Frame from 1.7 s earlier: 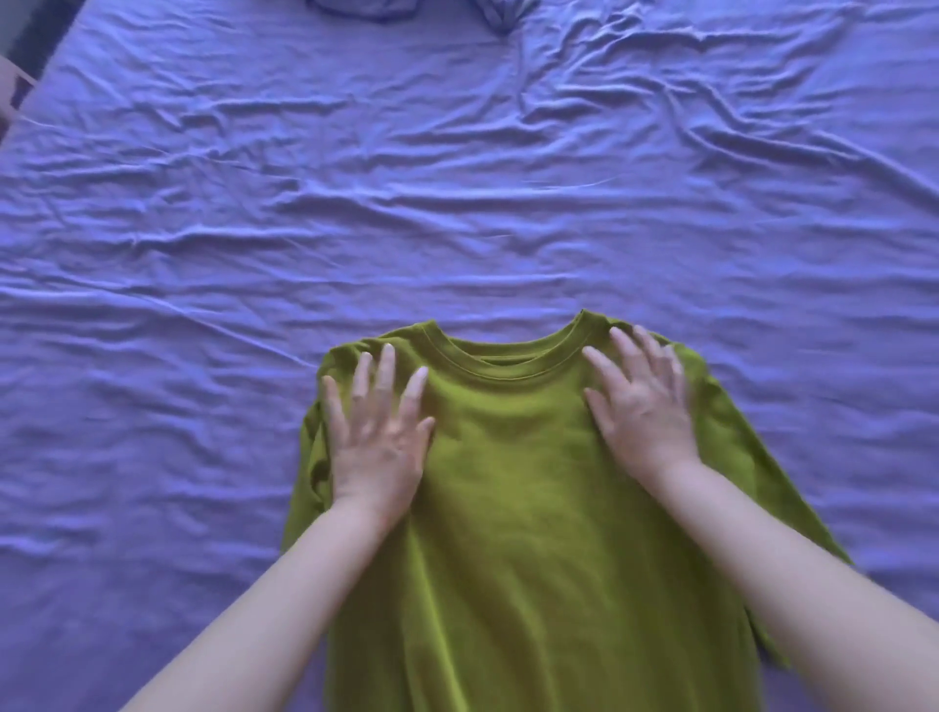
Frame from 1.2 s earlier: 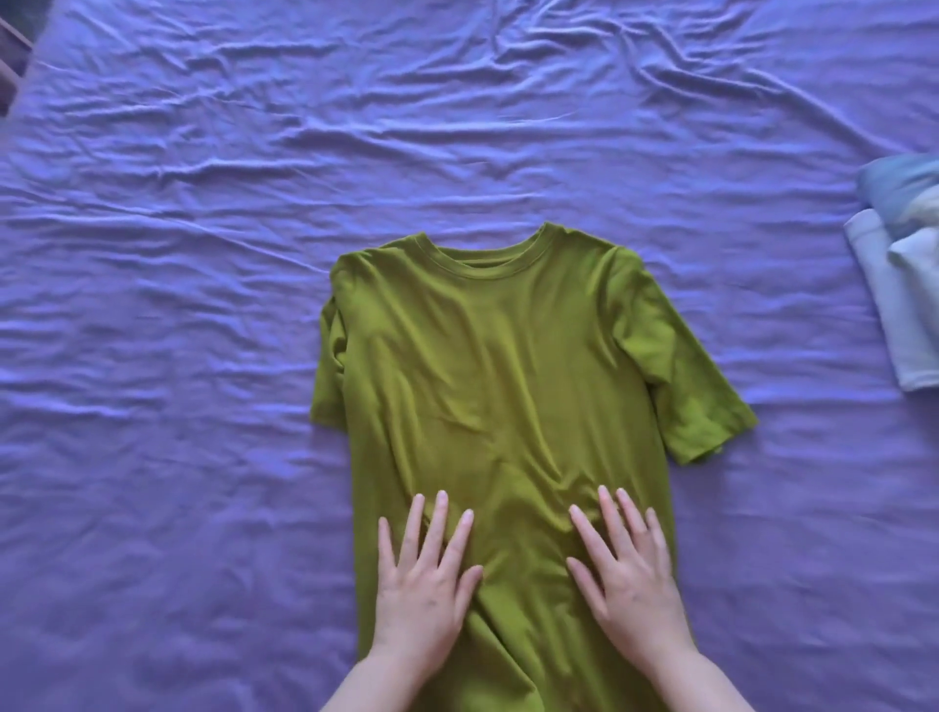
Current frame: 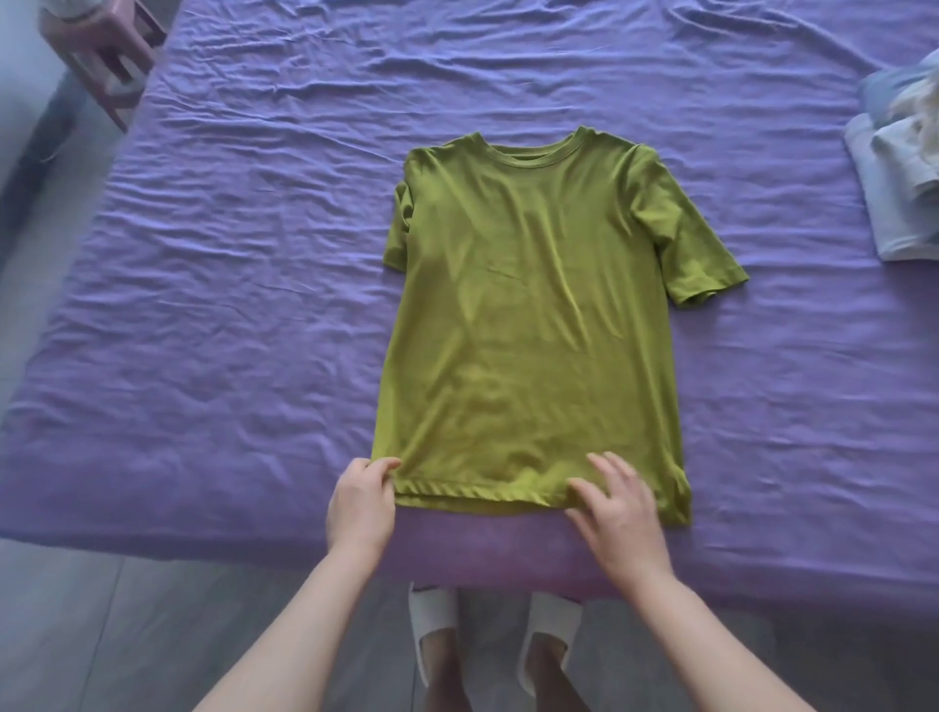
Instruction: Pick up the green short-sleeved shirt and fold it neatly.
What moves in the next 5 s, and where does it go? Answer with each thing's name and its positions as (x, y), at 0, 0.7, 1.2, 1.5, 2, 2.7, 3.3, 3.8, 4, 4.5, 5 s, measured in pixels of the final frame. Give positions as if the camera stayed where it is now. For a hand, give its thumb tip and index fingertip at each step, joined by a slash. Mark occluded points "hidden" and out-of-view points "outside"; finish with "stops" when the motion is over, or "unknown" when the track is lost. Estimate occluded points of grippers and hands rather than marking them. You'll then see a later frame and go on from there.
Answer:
green short-sleeved shirt: (534, 308) (537, 315) (530, 315) (529, 316) (528, 322) (528, 319) (527, 281) (542, 255) (561, 238) (552, 220) (545, 242)
left hand: (390, 476)/(397, 460) (374, 499)/(382, 496) (475, 489)/(478, 486) (496, 497)/(494, 490) (613, 484)/(633, 452) (628, 355)/(638, 303) (653, 262)/(652, 221) (654, 167)/(654, 155) (664, 125)/(652, 125) (686, 193)/(676, 166) (578, 127)/(605, 157)
right hand: (578, 528)/(580, 492) (544, 526)/(538, 504) (516, 492)/(508, 486) (585, 491)/(589, 473) (691, 503)/(680, 473) (651, 360)/(662, 322) (719, 248)/(729, 243) (751, 201)/(760, 198) (784, 180)/(790, 180) (770, 188)/(808, 164) (615, 149)/(623, 121)

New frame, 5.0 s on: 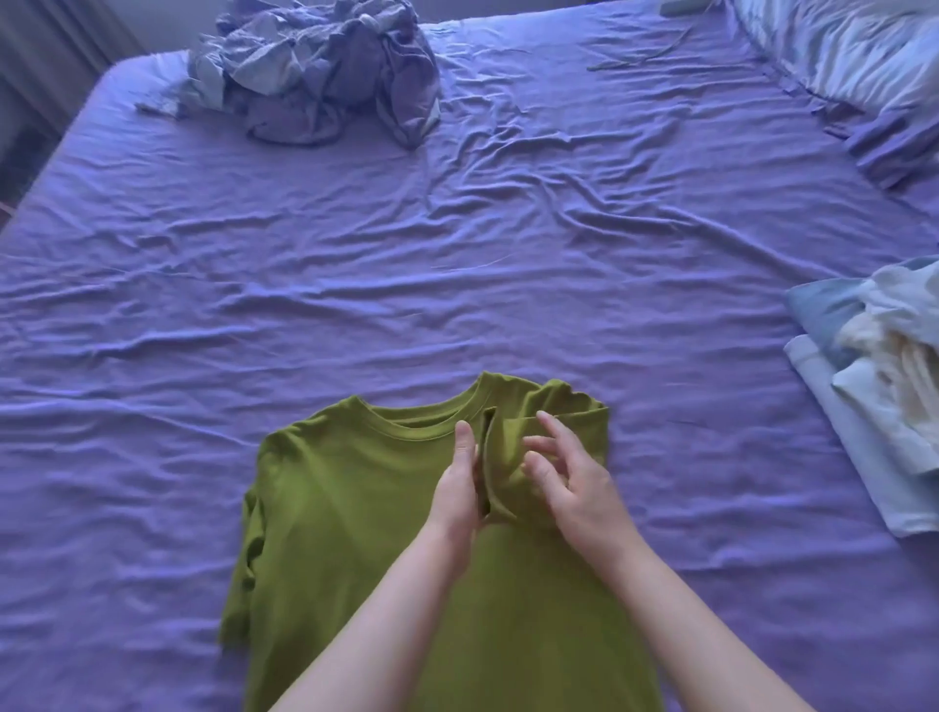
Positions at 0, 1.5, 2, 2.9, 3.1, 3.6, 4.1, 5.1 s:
green short-sleeved shirt: (448, 624) (449, 644) (449, 644) (449, 644) (449, 644) (448, 627) (401, 622) (374, 606)
left hand: (472, 424)/(516, 445) (499, 519)/(477, 465) (509, 522)/(498, 471) (492, 544)/(475, 475) (403, 551)/(397, 494) (274, 516)/(245, 490) (208, 539)/(204, 504) (92, 579)/(66, 551)
right hand: (526, 458)/(530, 410) (561, 534)/(554, 481) (596, 507)/(588, 469) (525, 485)/(535, 432) (467, 534)/(473, 470) (281, 561)/(297, 499) (269, 528)/(282, 473) (212, 493)/(202, 478)

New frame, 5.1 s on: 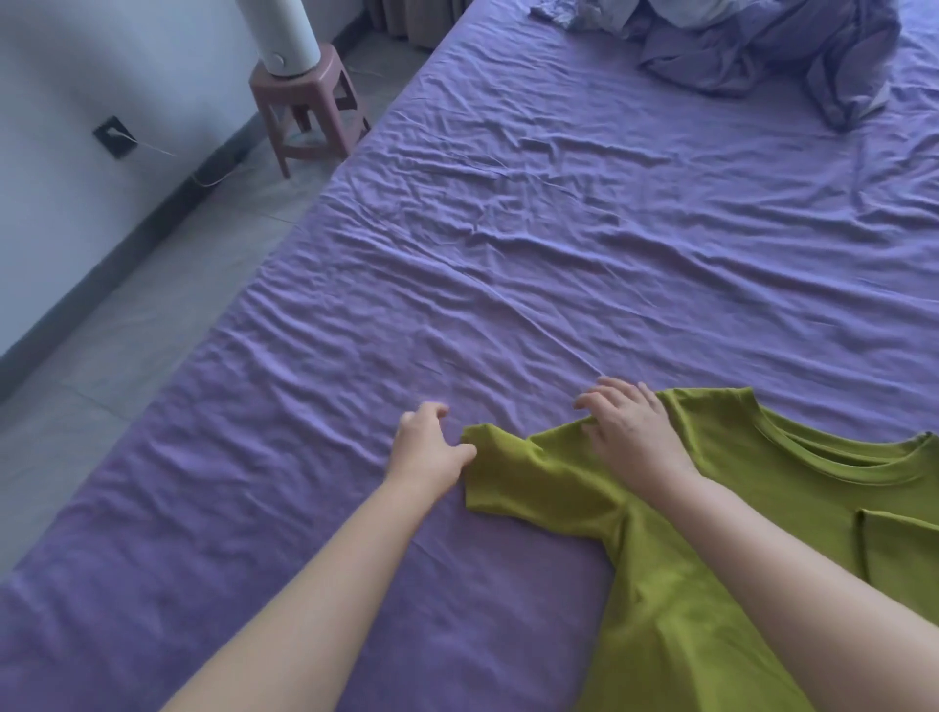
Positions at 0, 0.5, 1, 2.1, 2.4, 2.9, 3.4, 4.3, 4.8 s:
green short-sleeved shirt: (807, 646) (786, 665) (788, 652) (799, 683) (780, 682) (827, 687) (832, 702) outside outside
left hand: (475, 446)/(446, 406) (495, 493)/(482, 492) (487, 512)/(502, 509) (498, 518)/(486, 519) (470, 510)/(447, 490) (554, 504)/(539, 501) (770, 587)/(755, 570) (677, 572)/(673, 470) (616, 681)/(596, 595)
right hand: (588, 419)/(574, 399) (470, 440)/(466, 438) (527, 414)/(497, 440) (536, 391)/(522, 397) (483, 388)/(468, 386) (583, 389)/(566, 383) (832, 514)/(796, 509) (784, 598)/(779, 577) (720, 670)/(716, 603)

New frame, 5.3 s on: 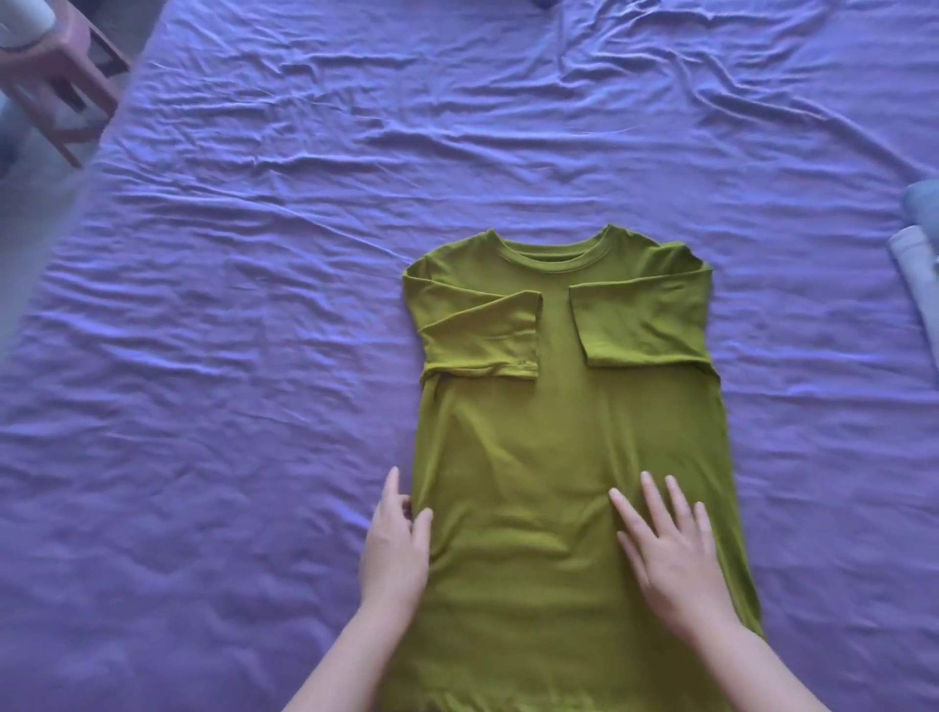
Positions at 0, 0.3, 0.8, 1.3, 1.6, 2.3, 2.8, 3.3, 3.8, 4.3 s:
green short-sleeved shirt: (569, 440) (567, 450) (564, 460) (572, 474) (571, 469) (589, 443) (565, 355) (563, 333) (553, 333) (553, 333)
left hand: (427, 513)/(395, 472) (393, 531)/(371, 541) (403, 600)/(375, 626) (410, 689)/(381, 664) outside/(518, 696) (508, 486)/(497, 493) (455, 280)/(449, 282) (438, 225)/(437, 232) (534, 302)/(517, 276) (636, 392)/(631, 358)
right hand: (619, 517)/(617, 506) (683, 568)/(689, 516) (776, 687)/(744, 628) outside/(720, 697) outside (676, 519)/(676, 509) (683, 264)/(673, 262) (684, 227)/(687, 231) (581, 289)/(590, 264) (681, 303)/(703, 270)

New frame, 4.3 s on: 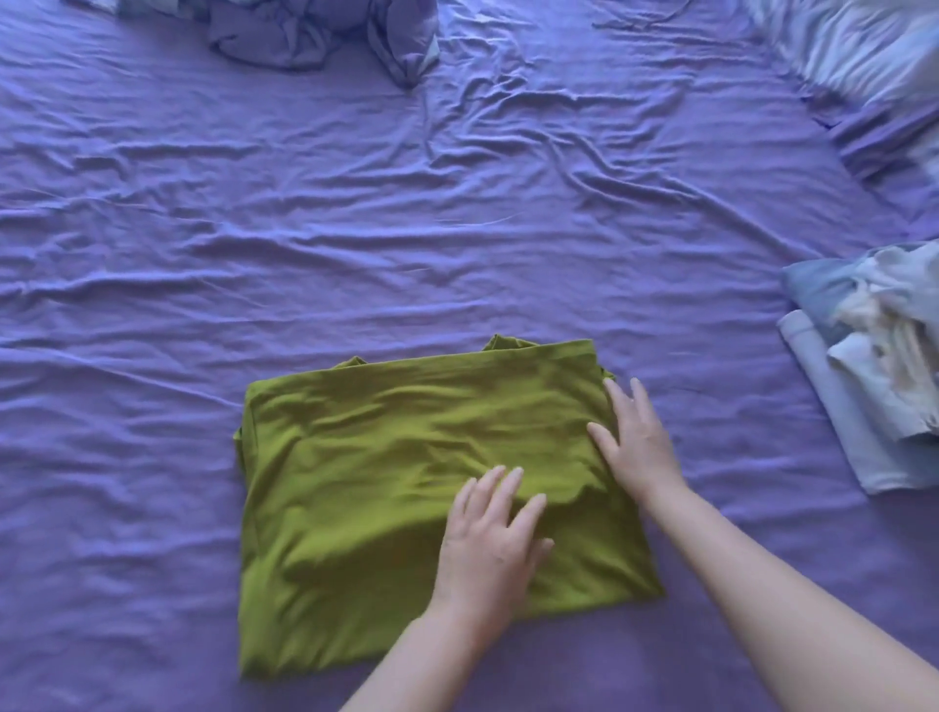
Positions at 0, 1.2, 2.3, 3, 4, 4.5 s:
green short-sleeved shirt: (437, 499) (387, 503) (372, 503) (663, 557) hidden outside
left hand: (550, 565)/(540, 515) (396, 602)/(396, 592) (312, 481)/(293, 484) (548, 504)/(560, 514) unknown
right hand: (588, 425)/(607, 382) (384, 397)/(399, 362) (401, 472)/(411, 469) (836, 466)/(837, 448) unknown

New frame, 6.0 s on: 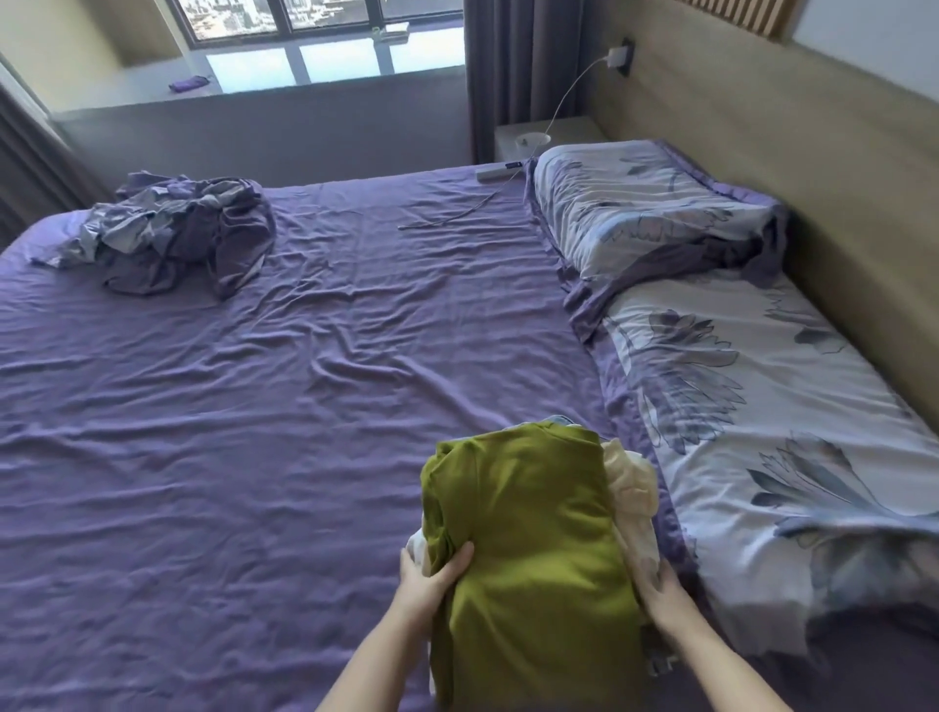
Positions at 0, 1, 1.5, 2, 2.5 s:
green short-sleeved shirt: (531, 565) (552, 609) outside outside outside
stack of folded white and blue clothes: (565, 565) (585, 616) outside outside outside
left hand: (481, 545)/(438, 534) (491, 611)/(468, 579) outside outside outside
right hand: (622, 555)/(636, 555) (669, 604)/(666, 580) outside unknown

